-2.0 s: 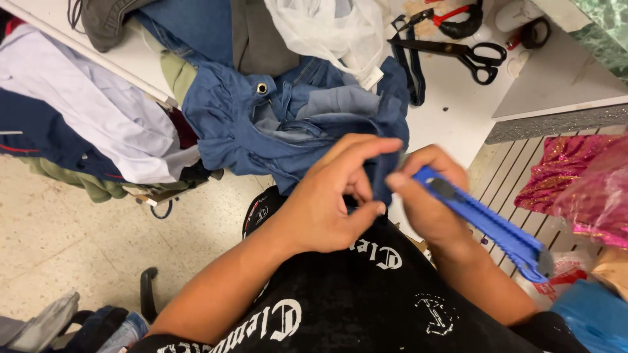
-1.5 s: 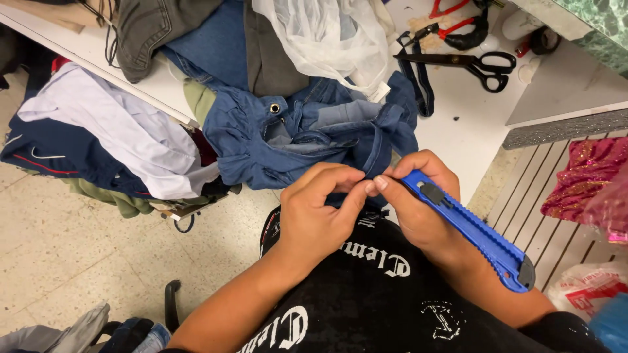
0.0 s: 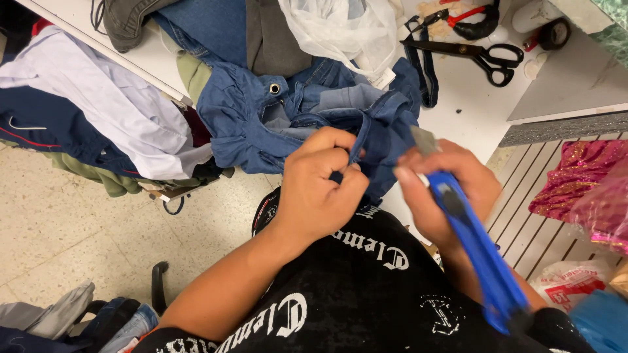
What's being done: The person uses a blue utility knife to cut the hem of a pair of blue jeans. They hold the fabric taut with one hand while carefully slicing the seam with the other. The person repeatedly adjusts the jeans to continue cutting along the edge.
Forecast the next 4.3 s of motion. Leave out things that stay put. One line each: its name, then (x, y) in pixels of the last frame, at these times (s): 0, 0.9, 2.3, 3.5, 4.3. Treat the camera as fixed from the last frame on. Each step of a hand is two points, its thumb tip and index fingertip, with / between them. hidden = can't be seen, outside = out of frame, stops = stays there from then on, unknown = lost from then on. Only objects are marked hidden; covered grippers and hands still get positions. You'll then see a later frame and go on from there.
blue utility knife: (473, 240) (470, 263) (488, 260) (471, 242) (475, 255)
left hand: (356, 164)/(346, 186) (376, 190)/(385, 207) (374, 205)/(364, 217) (376, 175)/(379, 187) (356, 162)/(364, 185)
right hand: (402, 178)/(421, 177) (406, 208)/(427, 206) (430, 227)/(445, 219) (393, 189)/(424, 179) (420, 214)/(441, 189)

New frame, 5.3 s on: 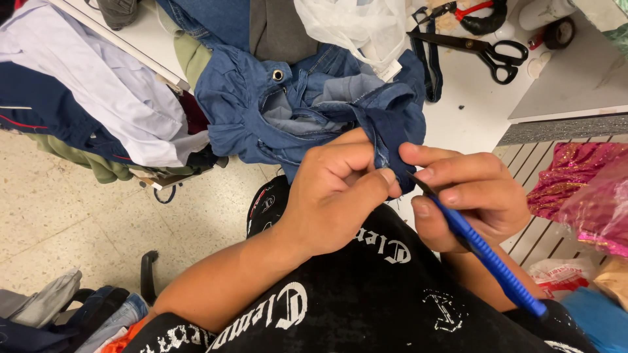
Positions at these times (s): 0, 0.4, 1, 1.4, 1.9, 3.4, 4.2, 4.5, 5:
blue utility knife: (481, 250) (542, 233) (470, 265) (466, 265) (509, 231) (619, 166) (479, 160) (438, 146) (425, 235)
blue jeans with metal eyelets: (312, 111) (312, 108) (311, 111) (311, 112) (317, 111) (338, 131) (350, 120) (339, 123) (321, 119)
left hand: (390, 176)/(388, 197) (366, 165)/(372, 184) (380, 185)/(382, 203) (375, 188)/(375, 207) (361, 188)/(374, 192) outside (369, 149)/(369, 130) (363, 162)/(362, 146) (354, 147)/(357, 135)
right hand: (421, 203)/(447, 195) (451, 208)/(451, 200) (416, 216)/(434, 207) (407, 211)/(422, 208) (468, 189)/(460, 171) (543, 156)/(589, 131) (424, 121)/(460, 97) (407, 107)/(419, 97) (355, 194)/(373, 178)

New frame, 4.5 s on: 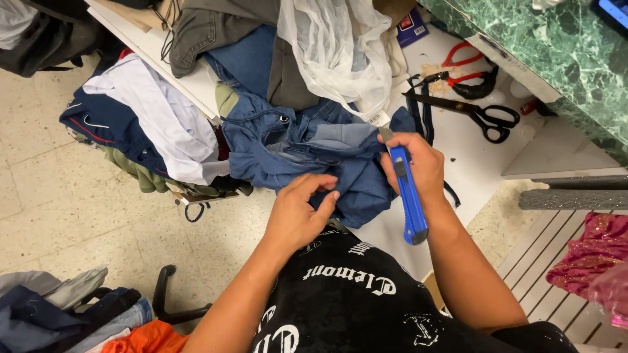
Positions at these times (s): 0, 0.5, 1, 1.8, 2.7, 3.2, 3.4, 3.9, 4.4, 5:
blue utility knife: (405, 188) (371, 257) (349, 229) (392, 247) (382, 270) (378, 268) (387, 266) (384, 257) (378, 249) (403, 255)
blue jeans with metal eyelets: (319, 159) (300, 153) (282, 154) (280, 160) (271, 146) (273, 142) (273, 139) (275, 132) (277, 130) (278, 137)
left hand: (336, 193)/(336, 180) (325, 178)/(330, 170) (293, 178)/(301, 183) (302, 212)/(300, 224) (306, 195)/(315, 213) (304, 196)/(313, 216) (300, 199)/(315, 218) (295, 202)/(306, 218) (286, 206)/(283, 217) (296, 208)/(305, 224)
right hand: (382, 153)/(389, 146) (320, 216)/(334, 203) (303, 184)/(324, 172) (327, 200)/(355, 192) (356, 220)/(375, 206) (356, 228)/(366, 219) (371, 232)/(392, 225) (363, 225)/(375, 221) (359, 219)/(373, 218) (384, 235)/(394, 218)

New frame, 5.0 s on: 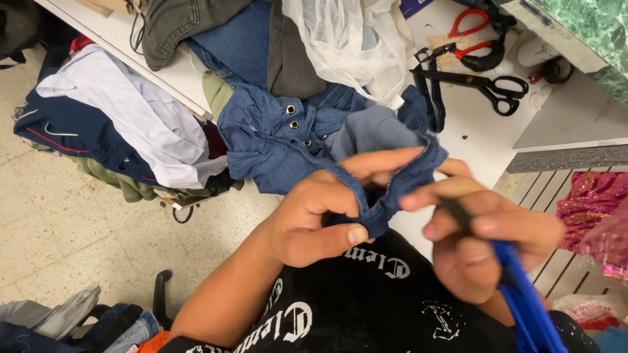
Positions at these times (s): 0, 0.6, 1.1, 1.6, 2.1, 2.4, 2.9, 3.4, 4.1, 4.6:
blue utility knife: (510, 277) (493, 236) (470, 256) (454, 257) (454, 258) (499, 248) (542, 278) (480, 285) (501, 285) (522, 298)
blue jeans with metal eyelets: (324, 143) (319, 153) (312, 153) (313, 151) (311, 148) (314, 149) (315, 152) (317, 158) (327, 155) (329, 154)
left hand: (365, 231)/(366, 243) (349, 235)/(341, 240) (378, 239)/(368, 243) (356, 201)/(351, 231) (353, 204)/(337, 225) (362, 215)/(353, 236) (373, 215)/(399, 216) (384, 220)/(403, 231) (403, 251)/(418, 263) (406, 275)/(396, 270)
right hand: (477, 252)/(485, 230) (389, 197)/(416, 191) (380, 220)/(412, 217) (376, 203)/(397, 202) (371, 212)/(394, 203) (402, 197)/(430, 196) (460, 238)/(434, 206) (418, 237)/(447, 229) (445, 244)/(471, 239) (481, 267)/(513, 259)

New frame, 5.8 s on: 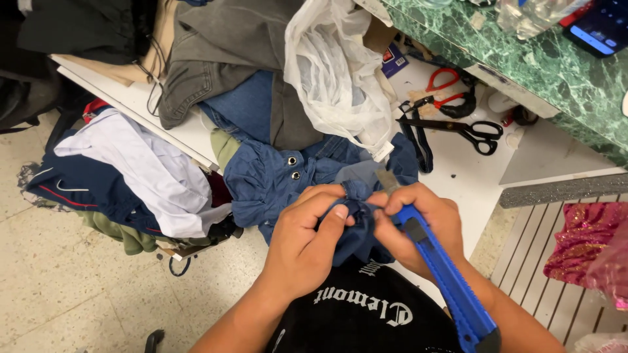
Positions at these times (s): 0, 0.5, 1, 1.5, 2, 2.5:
blue utility knife: (442, 269) (437, 264) (521, 262) (548, 249) (480, 231) (400, 236)
blue jeans with metal eyelets: (319, 191) (322, 196) (346, 201) (402, 185) (363, 160) (358, 172)
left hand: (341, 208)/(352, 223) (362, 204)/(375, 213) (401, 166)/(409, 183) (450, 193)/(432, 204) (419, 185)/(417, 176) (347, 173)/(336, 187)
right hand: (377, 213)/(392, 211) (389, 214)/(401, 206) (439, 190)/(456, 193) (469, 204)/(504, 187) (413, 187)/(440, 183) (340, 203)/(378, 190)

